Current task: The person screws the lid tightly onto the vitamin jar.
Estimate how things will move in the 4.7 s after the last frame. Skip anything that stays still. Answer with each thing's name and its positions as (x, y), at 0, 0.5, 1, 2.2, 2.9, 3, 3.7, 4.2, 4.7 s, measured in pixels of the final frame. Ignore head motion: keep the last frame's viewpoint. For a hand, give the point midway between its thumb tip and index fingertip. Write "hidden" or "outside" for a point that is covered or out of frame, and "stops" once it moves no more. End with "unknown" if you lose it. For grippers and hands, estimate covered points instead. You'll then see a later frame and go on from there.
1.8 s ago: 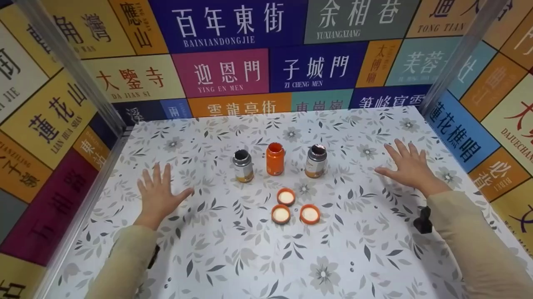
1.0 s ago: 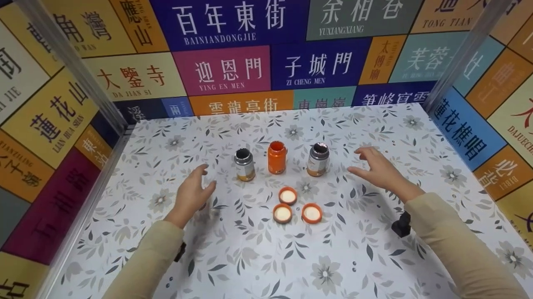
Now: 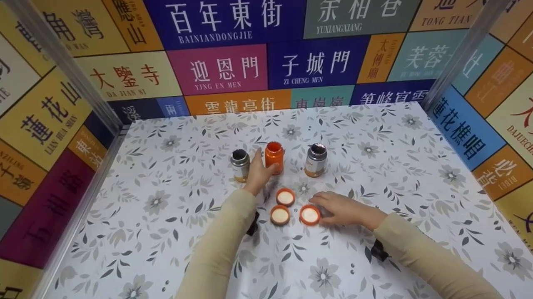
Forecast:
orange vitamin jar: (274, 158) (274, 155) (273, 156) (283, 206) (301, 229) (300, 226) (290, 205) (287, 196) (287, 198)
orange jar lid: (310, 215) (310, 215) (309, 215) (310, 215) (313, 206) (314, 206) (312, 194) (305, 187) (293, 184)
left hand: (273, 152) (281, 152) (280, 155) (293, 205) (310, 226) (308, 223) (299, 203) (295, 194) (296, 194)
right hand: (319, 207) (317, 210) (317, 210) (314, 212) (317, 203) (317, 203) (314, 193) (306, 183) (294, 183)

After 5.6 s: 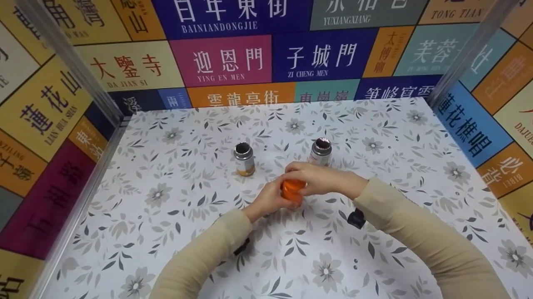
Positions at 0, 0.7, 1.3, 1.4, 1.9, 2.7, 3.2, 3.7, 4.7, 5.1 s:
right hand: (295, 182) (300, 175) (300, 178) (299, 178) (297, 177) (303, 175) (301, 178) (301, 177) (305, 177) (308, 177)

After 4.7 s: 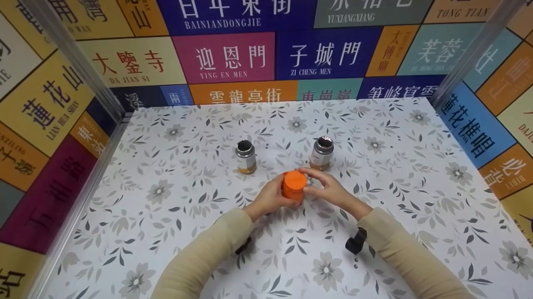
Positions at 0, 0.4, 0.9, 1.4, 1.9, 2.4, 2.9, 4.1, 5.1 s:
orange vitamin jar: (292, 194) (293, 193) (292, 193) (292, 194) (290, 192) (289, 192) (289, 191) (278, 153) (278, 159)
orange jar lid: (295, 180) (295, 180) (295, 180) (295, 180) (293, 180) (293, 180) (294, 179) (280, 142) (278, 143)
left hand: (301, 185) (300, 185) (300, 185) (301, 185) (300, 185) (300, 185) (300, 185) (284, 150) (264, 166)
right hand: (307, 176) (310, 175) (302, 176) (305, 177) (299, 176) (297, 178) (298, 177) (319, 186) (320, 187)

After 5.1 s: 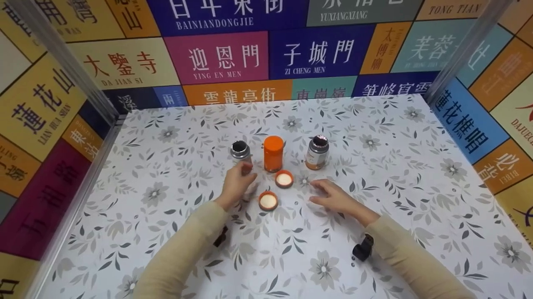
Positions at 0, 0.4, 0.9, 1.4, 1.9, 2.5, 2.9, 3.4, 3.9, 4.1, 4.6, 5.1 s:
silver vitamin jar: (241, 154) (241, 154) (240, 156) (241, 156) (243, 159) (255, 178) (273, 200) (289, 217) (285, 210) (284, 206) stops
gray lid with orange inside: (284, 179) (284, 179) (284, 179) (284, 179) (284, 179) (284, 179) (285, 178) (285, 180) (296, 181) (304, 186) (304, 189) (295, 188)
left hand: (260, 166) (241, 160) (247, 154) (248, 156) (251, 160) (264, 179) (282, 200) (296, 217) (294, 211) (292, 206) (291, 202) (291, 201)
right hand: (316, 186) (316, 186) (317, 187) (316, 187) (316, 186) (306, 181) (292, 175) (288, 178) (300, 176) (307, 180) (305, 186) (296, 186)

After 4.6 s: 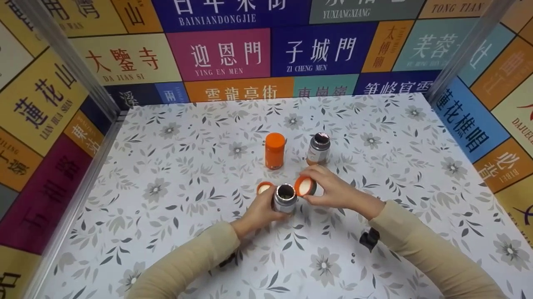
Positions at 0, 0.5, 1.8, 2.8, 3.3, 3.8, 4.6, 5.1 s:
gray lid with orange inside: (306, 186) (297, 184) (286, 193) stops
right hand: (306, 183) (298, 183) (287, 193) (288, 191) (289, 190) (287, 190) (297, 185) (292, 187)

